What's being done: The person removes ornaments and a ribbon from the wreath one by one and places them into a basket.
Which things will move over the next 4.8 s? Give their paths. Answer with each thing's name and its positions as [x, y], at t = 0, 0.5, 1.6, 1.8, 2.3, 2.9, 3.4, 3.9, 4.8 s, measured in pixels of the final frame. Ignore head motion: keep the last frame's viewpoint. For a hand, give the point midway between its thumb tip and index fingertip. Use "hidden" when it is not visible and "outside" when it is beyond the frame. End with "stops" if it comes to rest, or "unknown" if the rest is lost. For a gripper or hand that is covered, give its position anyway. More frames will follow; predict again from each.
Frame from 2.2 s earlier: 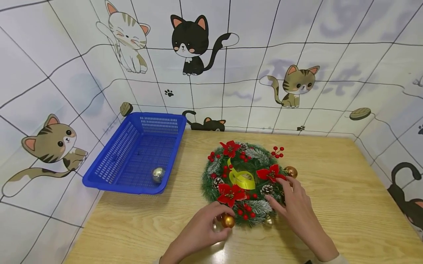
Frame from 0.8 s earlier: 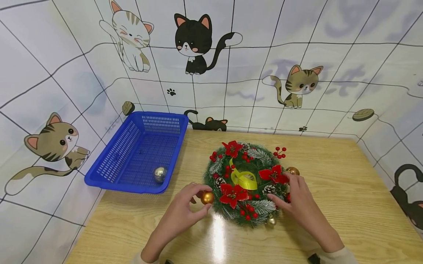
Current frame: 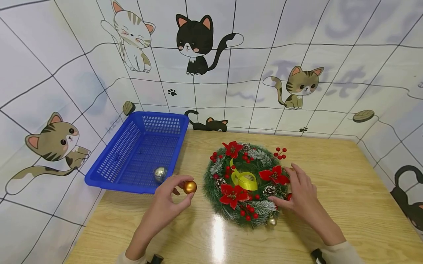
small orange ball ornament: [190, 187] [181, 183] [169, 177] [166, 175] [159, 173] [153, 171] [151, 171] stops
left hand: [196, 188] [186, 184] [173, 178] [171, 176] [164, 175] [158, 173] [155, 173] stops

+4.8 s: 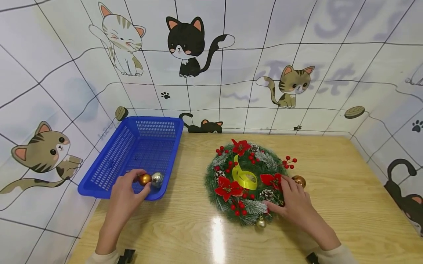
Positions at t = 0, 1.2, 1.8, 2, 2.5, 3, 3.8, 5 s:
small orange ball ornament: [145, 179] [144, 179] [142, 179] [141, 180] hidden hidden [134, 190] [134, 190]
left hand: [150, 180] [148, 180] [148, 180] [147, 179] [150, 177] [162, 174] [178, 180] [212, 197]

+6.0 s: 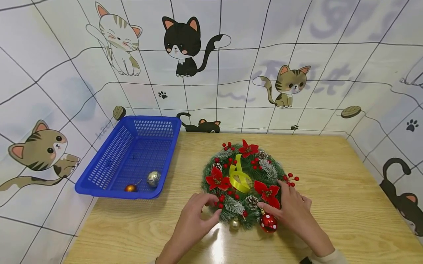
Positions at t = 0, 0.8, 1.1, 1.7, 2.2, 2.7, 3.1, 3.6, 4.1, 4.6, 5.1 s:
small pale gold ball ornament: [235, 224] [236, 224] [237, 223] [239, 223] [236, 222] [229, 219] [224, 217] [212, 206] [204, 199] [190, 191] [166, 179]
left hand: [222, 208] [235, 222] [238, 225] [242, 225] [239, 224] [235, 222] [230, 218] [219, 207] [212, 199] [198, 190] [173, 180]

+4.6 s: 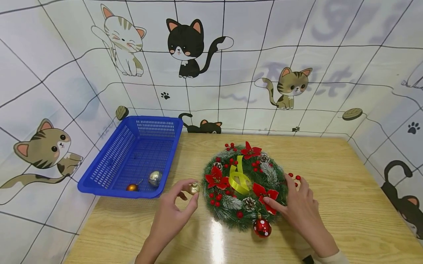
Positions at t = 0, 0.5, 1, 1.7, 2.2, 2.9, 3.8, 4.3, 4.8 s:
small pale gold ball ornament: [194, 188] [167, 178] [154, 174] [145, 174] [144, 175] [143, 177] stops
left hand: [200, 190] [175, 180] [159, 174] [150, 174] [147, 174] [146, 176] stops
right hand: [277, 185] [276, 187] [272, 186] [272, 188] [271, 188] [270, 189] [270, 192] [269, 193] [275, 188]

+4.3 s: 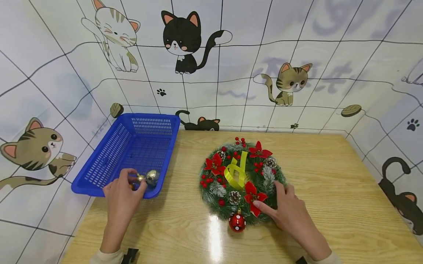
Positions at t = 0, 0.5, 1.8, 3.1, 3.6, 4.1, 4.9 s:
small pale gold ball ornament: [141, 179] [141, 179] hidden [152, 188] stops
red polka-dot ball ornament: [237, 223] [237, 223] [237, 223] [237, 223] [237, 223] [237, 223] [221, 203]
left hand: [142, 178] [143, 178] [156, 177] [189, 184] [201, 190] [212, 196] [222, 201]

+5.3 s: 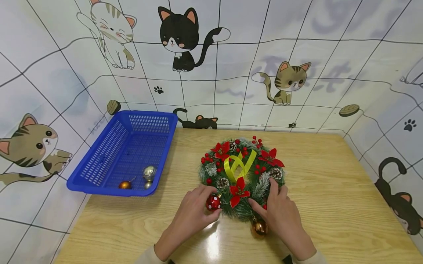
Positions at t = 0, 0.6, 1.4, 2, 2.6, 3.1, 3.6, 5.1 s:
red polka-dot ball ornament: [213, 202] [214, 201] [213, 199] [206, 190] [190, 176] [168, 164] [153, 168] [136, 172]
left hand: [220, 203] [220, 202] [222, 196] [213, 184] [192, 171] [167, 165] [154, 167] [139, 171]
right hand: [264, 190] [263, 190] [263, 191] [263, 190] [263, 190] [268, 187] [271, 184] [275, 173]

